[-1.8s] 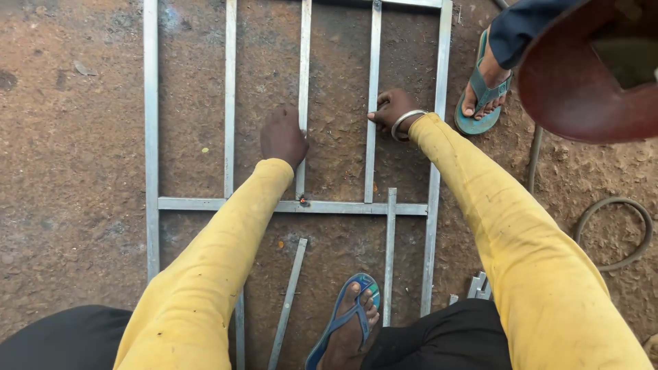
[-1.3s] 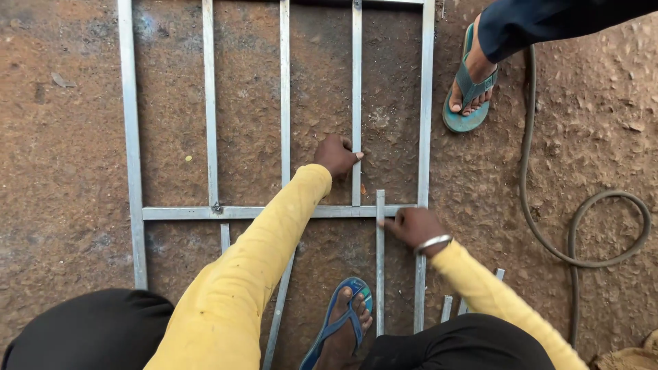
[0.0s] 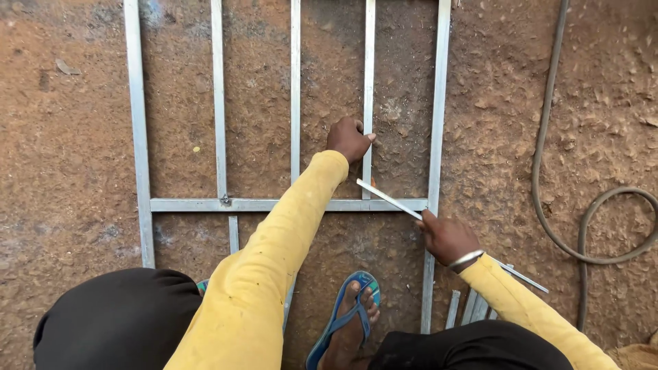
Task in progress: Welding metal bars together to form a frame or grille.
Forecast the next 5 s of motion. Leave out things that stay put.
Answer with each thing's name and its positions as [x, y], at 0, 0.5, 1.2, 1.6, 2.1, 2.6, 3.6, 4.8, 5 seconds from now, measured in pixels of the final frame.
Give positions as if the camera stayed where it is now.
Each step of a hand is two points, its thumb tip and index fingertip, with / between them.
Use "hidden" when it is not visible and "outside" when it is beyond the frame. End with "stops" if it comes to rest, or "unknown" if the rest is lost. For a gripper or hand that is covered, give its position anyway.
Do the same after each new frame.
short square metal bar: [452, 235] [430, 241] [407, 246] [398, 251] [401, 250] [414, 247] [467, 202] [472, 179] [472, 179]
left hand: [373, 137]/[363, 137] [371, 136]/[362, 135] [372, 143]/[369, 143] [371, 144]/[368, 146] [370, 147]/[366, 148] [371, 187]/[357, 170] [371, 156]/[358, 153] [384, 168]/[371, 158] [383, 173]/[370, 157]
right hand: [430, 223]/[432, 221] [414, 232]/[417, 227] [398, 238]/[394, 249] [390, 242]/[389, 253] [393, 245]/[391, 257] [408, 248]/[406, 230] [460, 195]/[476, 169] [372, 89]/[378, 93] [372, 93]/[377, 94]

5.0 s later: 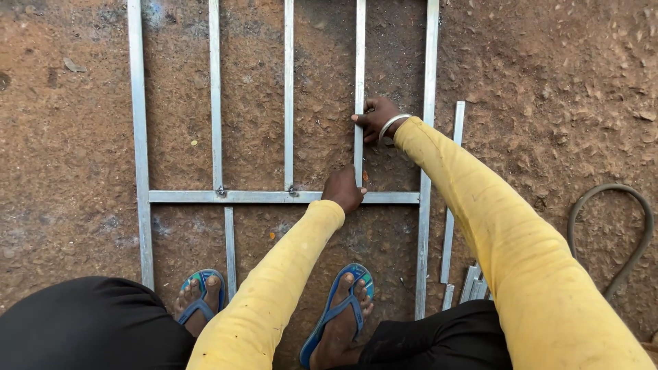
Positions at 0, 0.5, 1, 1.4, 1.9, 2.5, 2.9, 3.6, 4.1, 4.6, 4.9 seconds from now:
left hand: [365, 192]/[353, 177] [366, 197]/[352, 183] [370, 198]/[357, 180] [364, 194]/[357, 184] [364, 192]/[357, 181] [357, 154]/[366, 168] [362, 156]/[369, 172] [370, 190]/[362, 177] [361, 197]/[352, 177] stops
right hand: [353, 116]/[358, 117] [353, 120]/[354, 112] [355, 122]/[359, 116] [353, 124]/[357, 118] [354, 118]/[357, 110] [355, 100]/[351, 107] stops

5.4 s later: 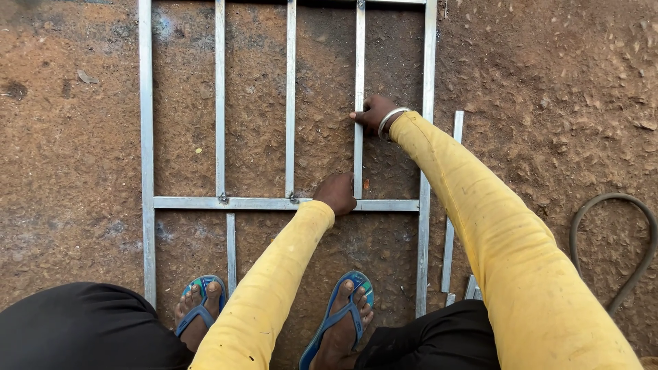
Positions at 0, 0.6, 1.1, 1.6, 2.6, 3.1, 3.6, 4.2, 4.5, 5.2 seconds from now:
left hand: [350, 202]/[352, 185] [351, 200]/[351, 185] [352, 175]/[346, 169] [295, 177]/[299, 167] [278, 141]/[278, 138] [273, 139]/[287, 122] [285, 124]/[288, 118] [282, 134]/[290, 123] stops
right hand: [351, 117]/[362, 120] [348, 116]/[359, 120] [348, 118]/[355, 121] [350, 120]/[359, 114] [351, 115]/[362, 101] [356, 116]/[364, 99] [360, 107]/[364, 95] stops

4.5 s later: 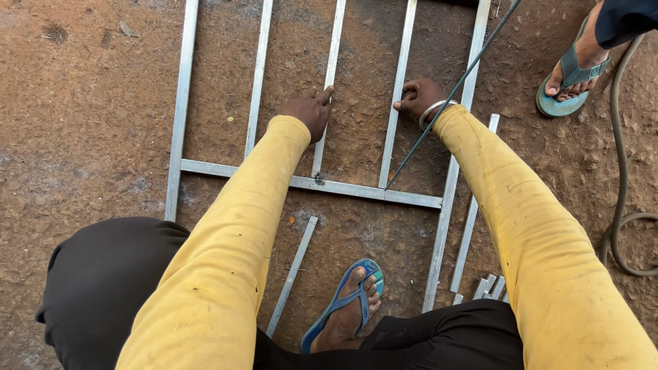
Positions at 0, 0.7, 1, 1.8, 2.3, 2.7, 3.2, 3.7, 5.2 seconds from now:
short square metal bar: [288, 285] [288, 285] [288, 285] [288, 285] [288, 285] [288, 285] [288, 285] [288, 285] [263, 330]
left hand: [318, 119]/[326, 109] [318, 116]/[324, 110] [318, 114]/[324, 111] [316, 108]/[318, 103] [325, 90]/[323, 84] [323, 107]/[329, 98] [313, 125]/[318, 119] [311, 150]/[319, 137] [302, 266]/[301, 264]
right hand: [396, 106]/[401, 94] [396, 105]/[402, 96] [397, 103]/[402, 96] [395, 106]/[402, 90] [396, 103]/[400, 93] [396, 105]/[402, 98] [394, 113]/[400, 106] [389, 133]/[395, 128] [314, 312]/[315, 303]

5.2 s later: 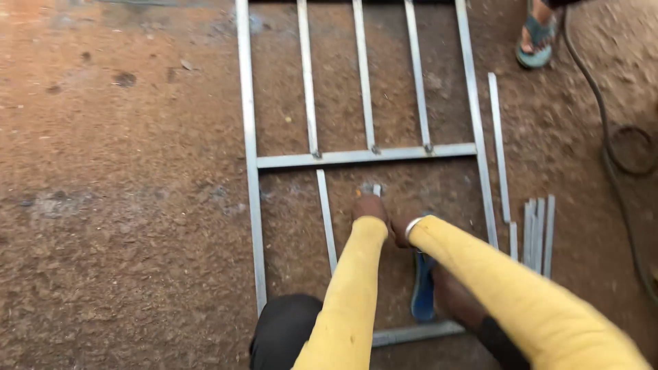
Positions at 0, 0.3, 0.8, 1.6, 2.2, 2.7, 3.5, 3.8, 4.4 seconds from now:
short square metal bar: [374, 252] [377, 242] [386, 226] [399, 227] [398, 226] [396, 225] [391, 216] [388, 220] [391, 223]
left hand: [377, 209]/[374, 210] [380, 194]/[376, 197] [373, 168]/[369, 177] [381, 169]/[375, 174] [380, 170]/[374, 173] [378, 170]/[373, 174] [381, 182]/[375, 187] [384, 213]/[383, 221] [384, 212]/[380, 215]
right hand: [398, 245]/[395, 239] [368, 253]/[369, 248] [377, 267]/[375, 270] [387, 273]/[382, 269] [388, 270]/[382, 268] [388, 269]/[382, 267] [384, 265]/[381, 264] [384, 269]/[380, 267] [394, 301]/[387, 294]

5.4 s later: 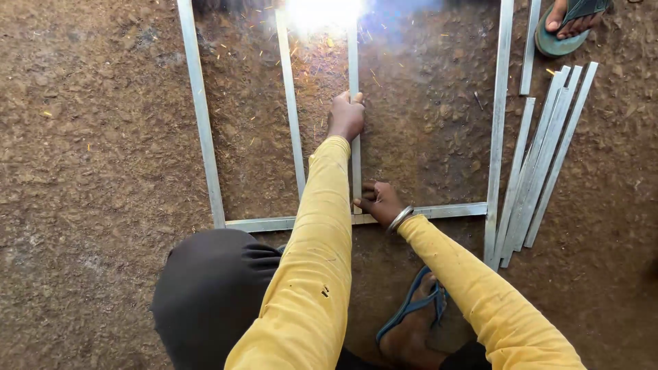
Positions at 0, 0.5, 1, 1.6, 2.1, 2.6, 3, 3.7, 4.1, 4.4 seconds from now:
right hand: [354, 202]/[352, 191] [354, 202]/[353, 191] [353, 201]/[351, 194] [352, 199]/[351, 190] [351, 197]/[349, 190] [352, 191]/[349, 184] [353, 190]/[351, 181] [352, 188]/[349, 182] [346, 173]/[350, 173] [347, 169]/[348, 169]

